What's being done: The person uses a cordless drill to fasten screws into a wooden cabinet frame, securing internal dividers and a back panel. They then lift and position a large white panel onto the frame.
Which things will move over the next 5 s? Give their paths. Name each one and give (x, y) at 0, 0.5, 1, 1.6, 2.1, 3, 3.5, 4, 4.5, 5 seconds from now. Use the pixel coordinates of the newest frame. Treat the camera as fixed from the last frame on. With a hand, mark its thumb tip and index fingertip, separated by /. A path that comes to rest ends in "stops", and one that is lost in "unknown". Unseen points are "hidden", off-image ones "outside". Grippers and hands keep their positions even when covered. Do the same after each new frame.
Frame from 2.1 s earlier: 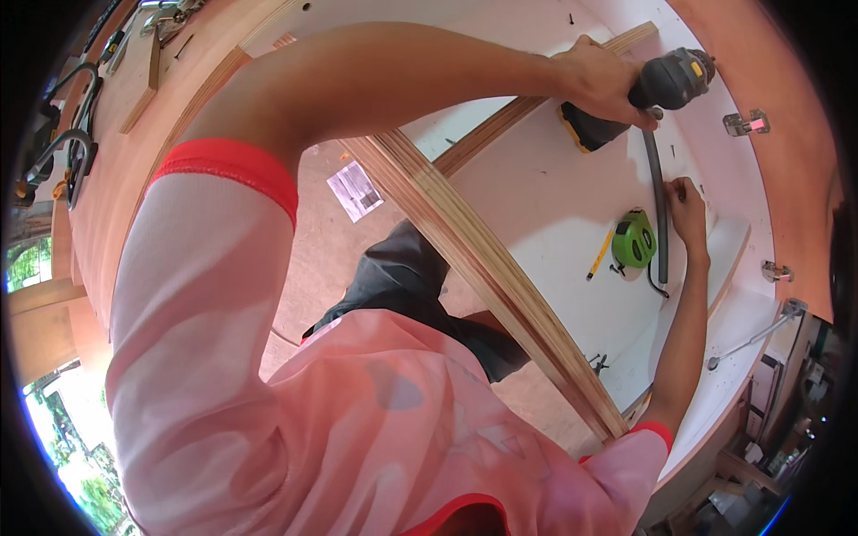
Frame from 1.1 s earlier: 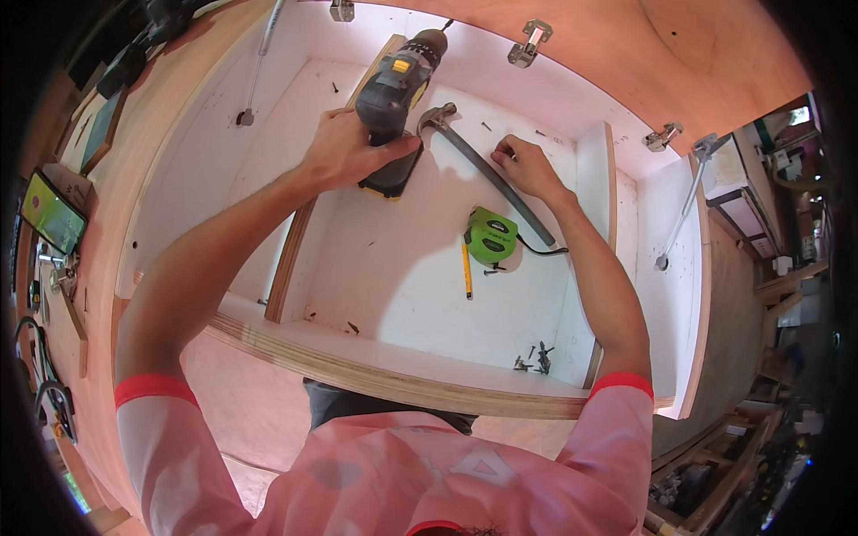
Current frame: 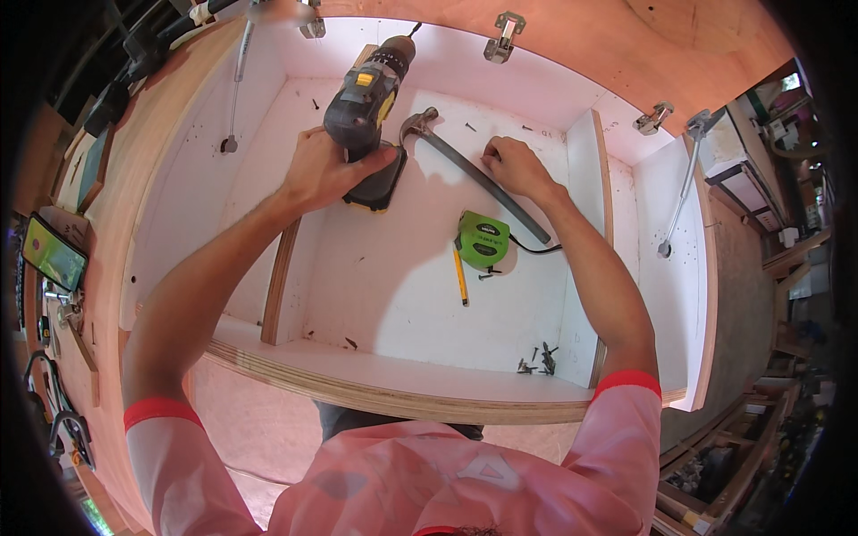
grey and yellow cordless drill: (366, 114) (365, 114) (367, 110) (422, 135) (450, 127) (462, 103) (492, 99) (493, 111) (472, 102) (475, 100)
small dark screw: hidden (486, 148) (487, 128) (502, 67) (510, 70) hidden hidden hidden hidden hidden
left hand: (394, 154)/(369, 144) (390, 157)/(369, 135) (399, 141)/(385, 139) (449, 160)/(425, 142) (470, 151)/(454, 100) (464, 127)/(464, 62) (473, 133)/(474, 68) (480, 148)/(480, 61) (472, 130)/(475, 52) (470, 128)/(478, 49)
right hand: (488, 158)/(490, 157) (487, 144)/(488, 146) (491, 123)/(484, 129) (511, 63)/(499, 63) (522, 63)/(498, 52) (497, 33)/(467, 38) (513, 31)/(483, 38) (519, 44)/(494, 55) (499, 34)/(473, 45) (500, 34)/(474, 45)

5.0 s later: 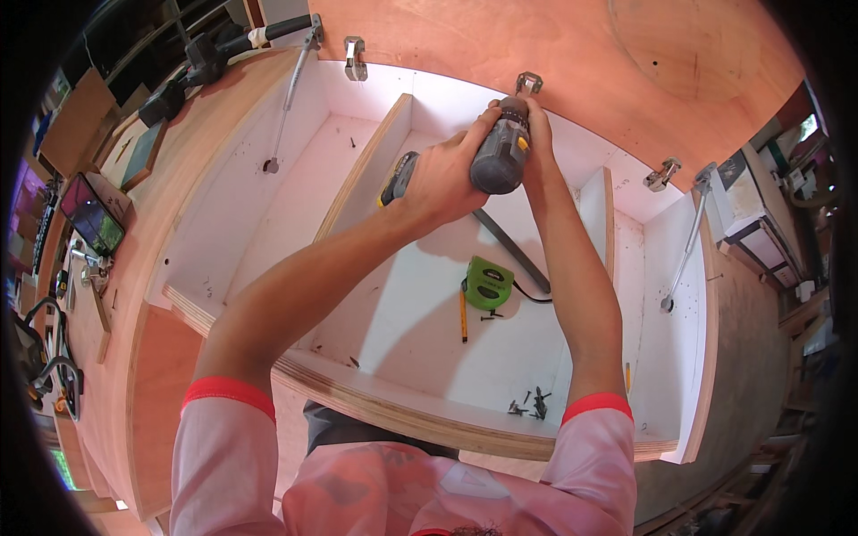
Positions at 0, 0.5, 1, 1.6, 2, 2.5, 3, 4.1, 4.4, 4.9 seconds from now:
grey and yellow cordless drill: (492, 154) (495, 154) (493, 156) (499, 157) (502, 156) (500, 155) (498, 153) (465, 140) (418, 185) (425, 190)
small dark screw: (488, 179) (488, 179) (488, 179) (488, 179) (488, 179) (488, 179) (488, 179) (488, 179) (483, 182) (500, 134)
left hand: (484, 179)/(495, 107) (483, 180)/(494, 105) (483, 176)/(495, 104) (489, 179)/(500, 113) (487, 175)/(502, 109) (484, 176)/(502, 103) (484, 171)/(507, 103) (484, 157)/(466, 95) (440, 200)/(427, 134) (447, 207)/(439, 143)
right hand: (520, 92)/(496, 102) (518, 94)/(493, 103) (504, 88)/(496, 101) (500, 98)/(500, 105) (502, 97)/(500, 106) (507, 90)/(501, 102) (516, 102)/(505, 106) (521, 116)/(510, 133) (484, 181)/(494, 176) (513, 131)/(505, 127)

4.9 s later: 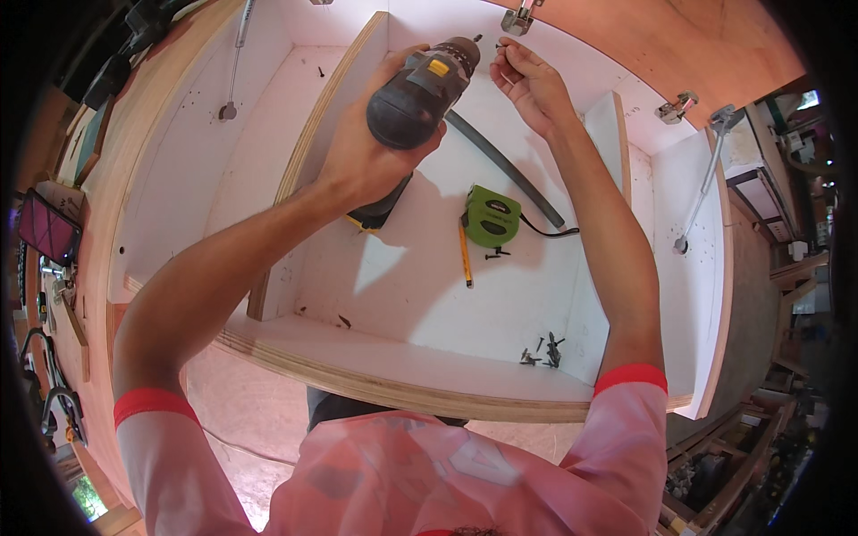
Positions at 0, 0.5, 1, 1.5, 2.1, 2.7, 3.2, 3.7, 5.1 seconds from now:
grey and yellow cordless drill: (413, 110) (442, 125) (474, 122) (516, 94) (512, 90) (514, 88) (514, 89) (511, 84) (510, 81)
small dark screw: (500, 47) (507, 51) (518, 42) hidden hidden hidden hidden hidden hidden
left hand: (441, 129)/(427, 54) (456, 148)/(458, 65) (477, 149)/(490, 60) (502, 119)/(535, 39) (500, 118)/(530, 41) (499, 115)/(530, 39) (498, 109)/(532, 37) (493, 104)/(526, 37) (495, 104)/(529, 29)
right hand: (512, 46)/(501, 43) (520, 45)/(506, 41) (519, 41)/(502, 38) (542, 20)/(514, 25) (536, 21)/(516, 24) (537, 21)/(515, 24) (539, 18)/(516, 24) (538, 16)/(516, 24) (538, 18)/(516, 33)

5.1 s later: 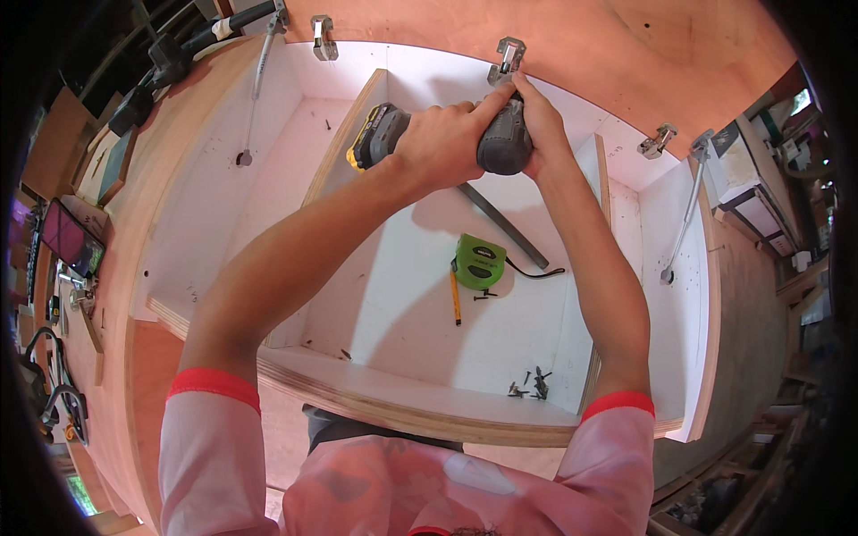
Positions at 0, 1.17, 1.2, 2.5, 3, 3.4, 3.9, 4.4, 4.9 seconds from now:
grey and yellow cordless drill: (493, 135) (500, 140) (502, 140) (371, 150) (374, 150) (376, 145) (410, 165) (432, 175) (469, 141)
small dark screw: hidden hidden hidden (531, 153) (512, 132) (494, 113) (491, 101) (494, 97) (493, 68)
left hand: (480, 157)/(508, 85) (485, 159)/(509, 92) (486, 161)/(509, 94) (398, 159)/(396, 152) (397, 160)/(396, 152) (401, 163)/(398, 152) (423, 194)/(419, 144) (445, 197)/(437, 141) (473, 163)/(470, 102)
right hand: (518, 72)/(499, 88) (517, 75)/(502, 84) (518, 76)/(502, 85) (553, 123)/(557, 125) (531, 153)/(537, 146) (500, 112)/(494, 113) (510, 94)/(498, 93) (505, 90)/(490, 89) (501, 61)/(481, 68)

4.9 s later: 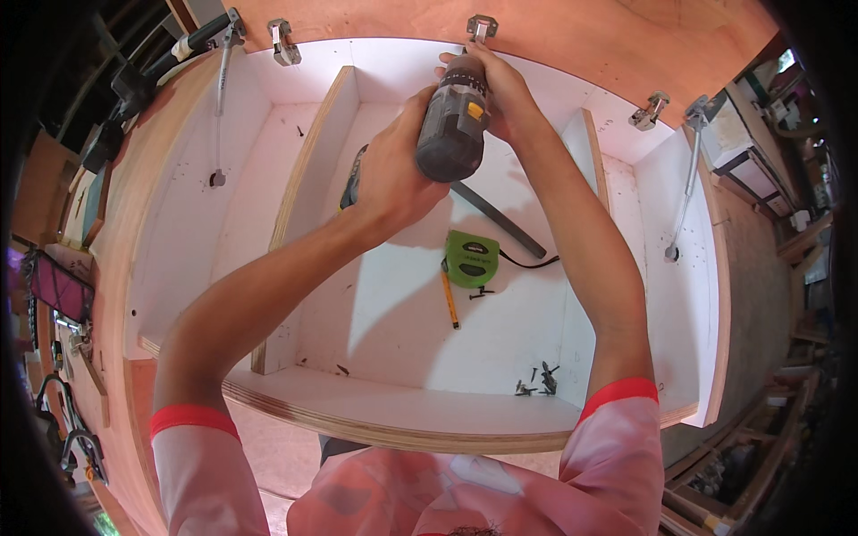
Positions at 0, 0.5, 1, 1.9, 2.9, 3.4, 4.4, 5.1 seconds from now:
left hand: (453, 155)/(441, 89) (449, 158)/(438, 82) (445, 155)/(434, 79) (446, 154)/(435, 82) (451, 155)/(436, 78) (443, 151)/(431, 74) (441, 152)/(439, 79) (442, 159)/(439, 82)
right hand: (473, 41)/(452, 51) (475, 42)/(442, 61) (473, 43)/(441, 61) (476, 42)/(448, 59) (473, 42)/(445, 60) (460, 37)/(440, 56) (451, 70)/(446, 81) (455, 74)/(453, 87)

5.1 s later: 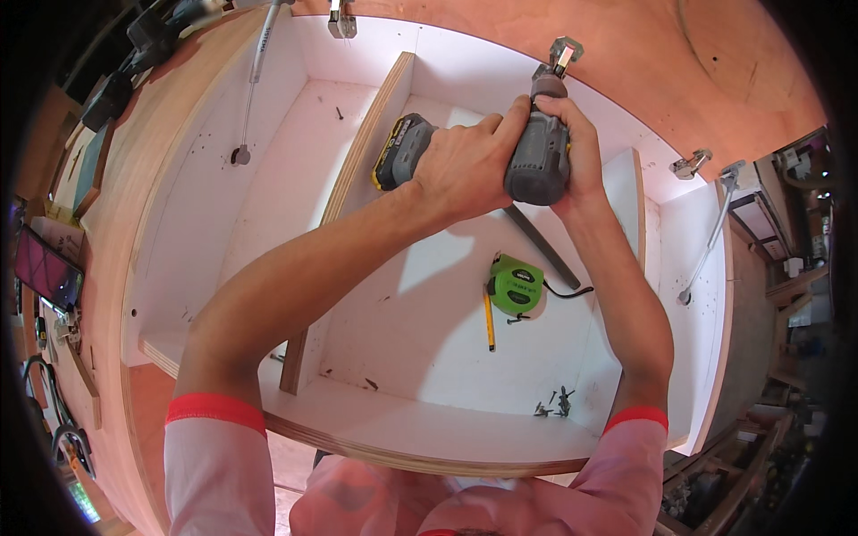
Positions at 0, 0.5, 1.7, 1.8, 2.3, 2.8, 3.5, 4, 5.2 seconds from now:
grey and yellow cordless drill: (528, 153) (517, 154) (525, 148) (526, 149) (522, 146) (495, 132) (462, 121) (459, 123) (500, 140)
left hand: (504, 178)/(518, 98) (505, 179)/(515, 99) (516, 175)/(519, 90) (518, 175)/(521, 91) (511, 171)/(519, 92) (514, 159)/(489, 92) (497, 134)/(467, 104) (499, 130)/(467, 138) (514, 162)/(500, 104)
right hand: (545, 98)/(535, 109) (533, 103)/(527, 107) (535, 94)/(529, 96) (536, 95)/(531, 98) (532, 93)/(528, 98) (554, 141)/(531, 152) (574, 376)/(570, 372) (568, 382)/(570, 387) (576, 118)/(560, 112)

